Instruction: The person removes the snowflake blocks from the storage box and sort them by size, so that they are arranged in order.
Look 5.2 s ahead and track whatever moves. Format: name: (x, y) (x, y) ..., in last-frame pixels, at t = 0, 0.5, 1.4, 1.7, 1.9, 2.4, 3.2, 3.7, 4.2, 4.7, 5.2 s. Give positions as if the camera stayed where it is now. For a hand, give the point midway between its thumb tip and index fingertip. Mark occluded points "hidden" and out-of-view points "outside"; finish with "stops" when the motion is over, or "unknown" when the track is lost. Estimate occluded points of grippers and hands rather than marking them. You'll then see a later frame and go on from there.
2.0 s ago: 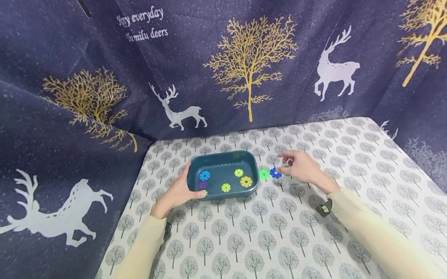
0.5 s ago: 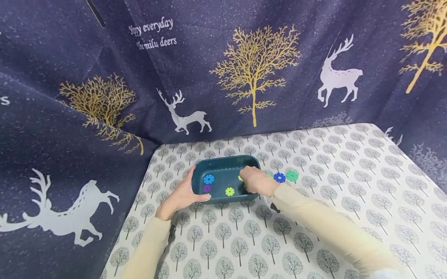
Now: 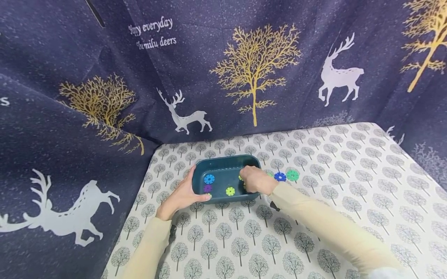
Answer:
large yellow snowflake block: (246, 188) (246, 188) (246, 188) (246, 188) (246, 188) (245, 189) (244, 188) (241, 182) (244, 177) (257, 173) (273, 170)
right hand: (248, 187) (246, 186) (248, 188) (244, 188) (246, 189) (246, 190) (244, 188) (239, 184) (242, 180) (253, 176) (269, 172)

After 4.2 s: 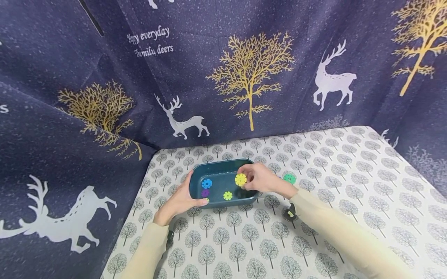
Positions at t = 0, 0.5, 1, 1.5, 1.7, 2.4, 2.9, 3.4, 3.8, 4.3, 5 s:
large yellow snowflake block: (240, 180) (252, 176) (268, 173) (286, 171) (291, 171) (300, 174) stops
right hand: (239, 183) (250, 179) (266, 176) (285, 173) (290, 173) (299, 176) (300, 177) (301, 178) (301, 178) (301, 178) (301, 174)

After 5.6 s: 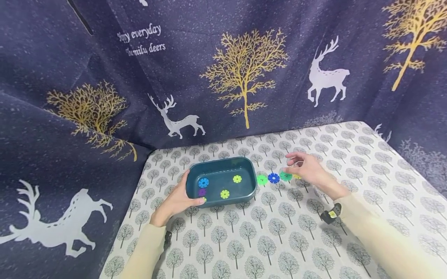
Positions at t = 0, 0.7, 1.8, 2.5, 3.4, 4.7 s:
right hand: (283, 164) (237, 171) (205, 180) (201, 181) (202, 185) (202, 184)

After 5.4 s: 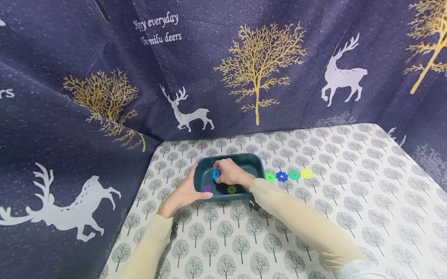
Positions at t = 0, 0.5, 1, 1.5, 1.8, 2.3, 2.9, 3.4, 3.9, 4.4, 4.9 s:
light blue snowflake block: (216, 174) (219, 171) (229, 168) (242, 169) (251, 168) (273, 169) (298, 166) (319, 165) (322, 169) stops
right hand: (214, 176) (216, 174) (226, 171) (239, 171) (249, 170) (271, 170) (295, 167) (316, 166) (320, 169) stops

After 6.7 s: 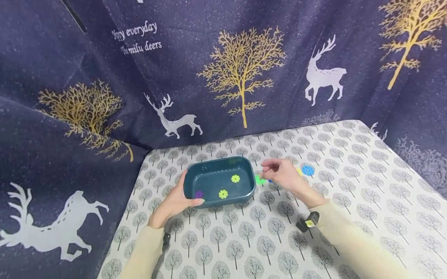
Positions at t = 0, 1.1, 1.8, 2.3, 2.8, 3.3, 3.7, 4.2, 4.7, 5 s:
right hand: (260, 171) (233, 180) (236, 178) (235, 180) (233, 182) (230, 181) (230, 182) (226, 179) stops

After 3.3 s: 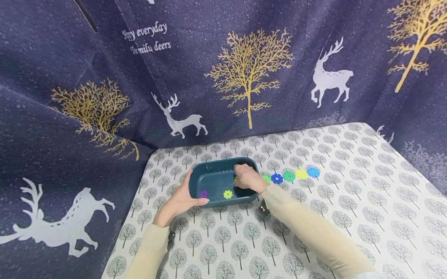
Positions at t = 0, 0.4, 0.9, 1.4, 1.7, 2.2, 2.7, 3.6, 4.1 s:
small lime snowflake block: (237, 181) (236, 180) (234, 178) (234, 177) (235, 177) (239, 171) (252, 170) (297, 165) (316, 164)
right hand: (235, 181) (235, 182) (231, 180) (231, 179) (231, 178) (235, 174) (249, 171) (295, 167) (314, 165)

